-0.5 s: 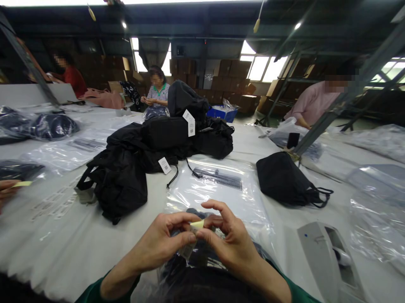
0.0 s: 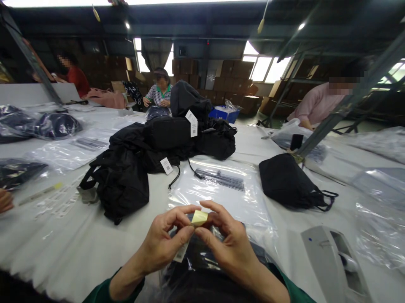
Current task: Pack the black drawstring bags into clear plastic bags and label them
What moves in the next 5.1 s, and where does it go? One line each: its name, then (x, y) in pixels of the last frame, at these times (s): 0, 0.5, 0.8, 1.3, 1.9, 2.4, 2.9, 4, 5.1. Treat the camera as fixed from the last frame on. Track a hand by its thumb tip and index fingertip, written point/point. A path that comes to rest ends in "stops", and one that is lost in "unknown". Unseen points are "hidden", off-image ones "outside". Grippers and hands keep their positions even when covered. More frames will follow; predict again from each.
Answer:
black bag packed in clear plastic: (212, 265) (212, 265) (212, 265) (212, 265) (212, 265) (212, 265) (212, 265) (212, 265) (213, 248)
yellow label backing strip: (193, 226) (190, 226) (185, 235) (188, 238) (180, 222) (165, 234) (151, 213) (151, 213) hidden
small white barcode sticker: hidden hidden hidden hidden (191, 216) (197, 213) (226, 208) (220, 230) (214, 237)
left hand: (189, 227)/(186, 233) (192, 225)/(192, 223) (184, 223)/(180, 232) (193, 242)/(180, 247) (189, 237)/(193, 208) (186, 214)/(176, 231) (193, 213)/(202, 202) (202, 265)/(222, 230) (213, 221)/(203, 224)
right hand: (199, 225)/(198, 201) (196, 224)/(198, 200) (192, 231)/(192, 208) (195, 237)/(192, 242) (198, 217)/(195, 219) (208, 218)/(198, 216) (232, 208)/(231, 210) (223, 234)/(228, 236) unknown

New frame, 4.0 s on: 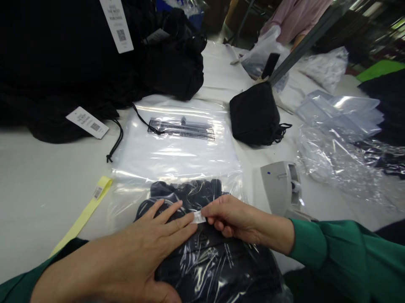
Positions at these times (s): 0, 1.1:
black bag packed in clear plastic: (209, 248) (190, 229)
small white barcode sticker: (199, 217) (190, 220)
left hand: outside/(201, 223) (187, 205)/(173, 204)

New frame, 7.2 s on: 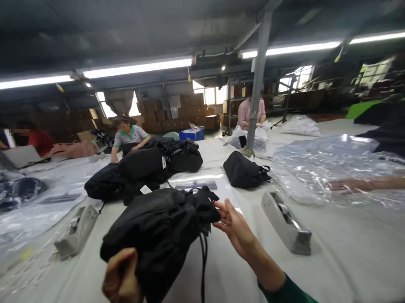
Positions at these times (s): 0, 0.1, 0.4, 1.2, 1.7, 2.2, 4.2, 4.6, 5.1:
black drawstring bag: (158, 236) (181, 254) (198, 263) (200, 257) (191, 251) (191, 247) (194, 257) (190, 257) (190, 255)
left hand: (135, 253)/(131, 254) (167, 282)/(166, 279) outside (166, 287)/(166, 292) (189, 211)/(190, 208) (178, 192)/(180, 192) unknown
right hand: (224, 198)/(211, 203) (215, 205)/(209, 213) (215, 214)/(219, 218) (194, 191)/(198, 195) (193, 193)/(194, 193) (195, 199)/(196, 198) (209, 234)/(200, 230) (220, 242)/(206, 244) (202, 237)/(195, 234)

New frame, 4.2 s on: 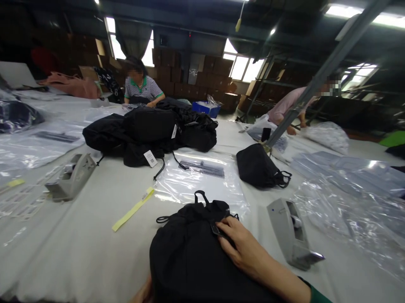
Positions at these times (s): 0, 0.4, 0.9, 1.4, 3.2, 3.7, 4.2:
black drawstring bag: (202, 257) (200, 259) (199, 255) (198, 256) (202, 261) (247, 279) (207, 270)
right hand: (224, 237)/(214, 229) (240, 255)/(222, 251) (215, 237)/(206, 230) (219, 227)/(213, 226) (211, 235)/(206, 230) unknown

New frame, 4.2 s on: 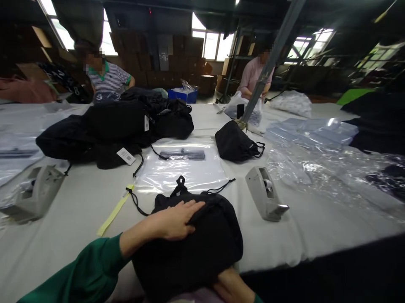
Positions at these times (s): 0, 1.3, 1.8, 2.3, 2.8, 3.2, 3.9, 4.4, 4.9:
black drawstring bag: (189, 242) (199, 218) (197, 226) (206, 223) (203, 224) (202, 227) (197, 219) (194, 230) (198, 233)
left hand: (193, 230)/(205, 202) (201, 204)/(201, 203) (192, 196)/(188, 198) (186, 198)/(185, 204) (187, 200)/(183, 205) (186, 201)/(184, 204) (194, 197)/(197, 198) (190, 201)/(188, 205) (189, 202)/(188, 206)
right hand: (210, 262)/(206, 271) (193, 165)/(194, 168) (203, 195)/(205, 199) (214, 183)/(222, 197) (214, 202)/(217, 202) (220, 199)/(224, 199) (192, 181)/(188, 183) (207, 205)/(205, 207) (231, 187)/(230, 199)

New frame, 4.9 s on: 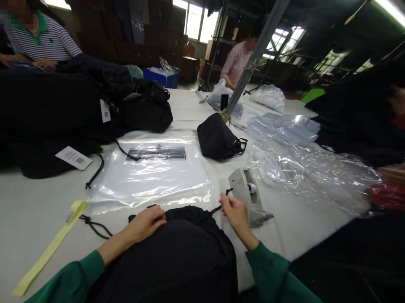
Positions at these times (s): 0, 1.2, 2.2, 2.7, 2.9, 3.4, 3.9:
black drawstring bag: (174, 259) (171, 268) (167, 234) stops
clear plastic bag with printed text: (152, 170) (152, 170) (152, 170) (154, 167) (160, 169) (167, 165) (161, 161)
left hand: (164, 219)/(162, 223) (187, 214)/(191, 215) (155, 186)/(153, 177) (155, 169)/(152, 175) (142, 176)/(141, 175) (113, 161)/(116, 168) (131, 190)/(131, 186)
right hand: (214, 195)/(213, 207) (197, 219)/(197, 222) (182, 171)/(184, 179) (172, 173)/(174, 161) (197, 169)/(192, 168) unknown

